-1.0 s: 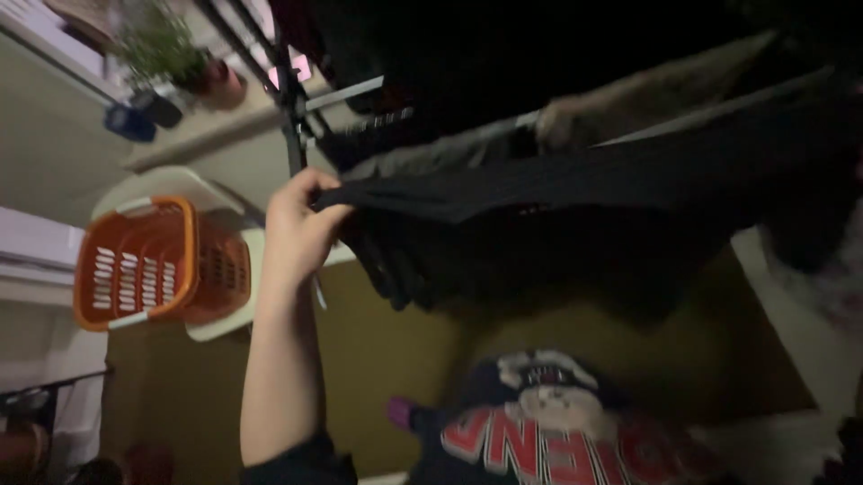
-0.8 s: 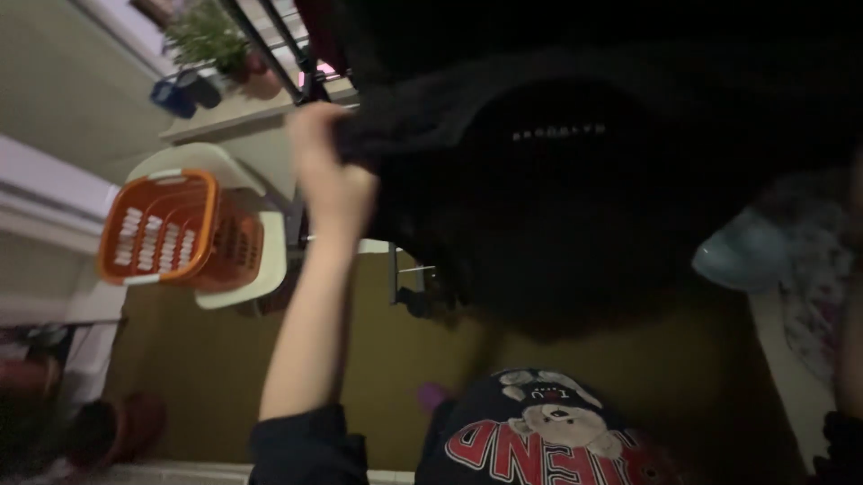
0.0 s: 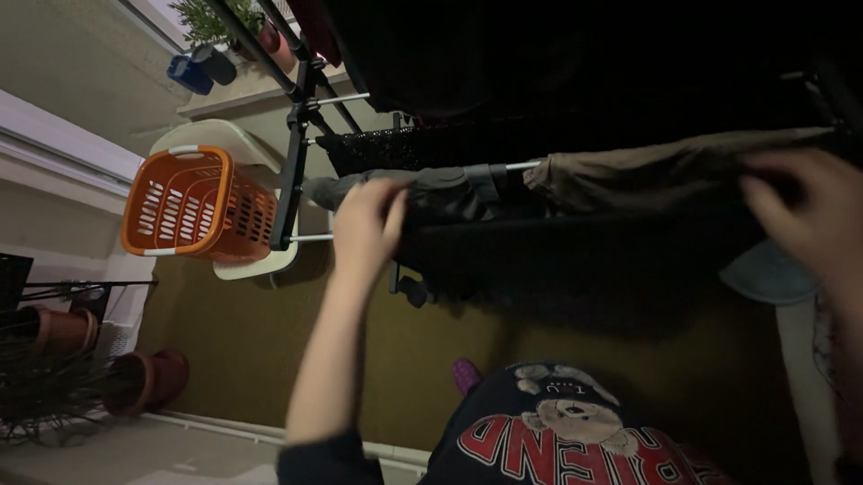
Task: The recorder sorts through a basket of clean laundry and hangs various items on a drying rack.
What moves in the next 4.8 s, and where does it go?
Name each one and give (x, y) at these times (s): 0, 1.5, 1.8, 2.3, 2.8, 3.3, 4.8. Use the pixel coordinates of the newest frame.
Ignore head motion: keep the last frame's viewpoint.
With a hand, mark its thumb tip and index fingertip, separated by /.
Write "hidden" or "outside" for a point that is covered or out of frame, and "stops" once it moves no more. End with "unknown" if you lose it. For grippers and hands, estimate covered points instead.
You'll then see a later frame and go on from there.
black T-shirt: (573, 263) (582, 237) (578, 255) (588, 250) (578, 256) (580, 252) (473, 310)
grey-green garment: (425, 190) (425, 190) (425, 190) (425, 190) (425, 190) (425, 190) (295, 379)
beige garment: (654, 172) (654, 172) (654, 172) (654, 172) (654, 172) (654, 172) (370, 435)
left hand: (406, 198)/(403, 192) (332, 217)/(346, 229) (335, 236)/(347, 250) (352, 245)/(359, 255) (407, 275)/(397, 273) (412, 269)/(402, 270) (173, 347)/(183, 338)

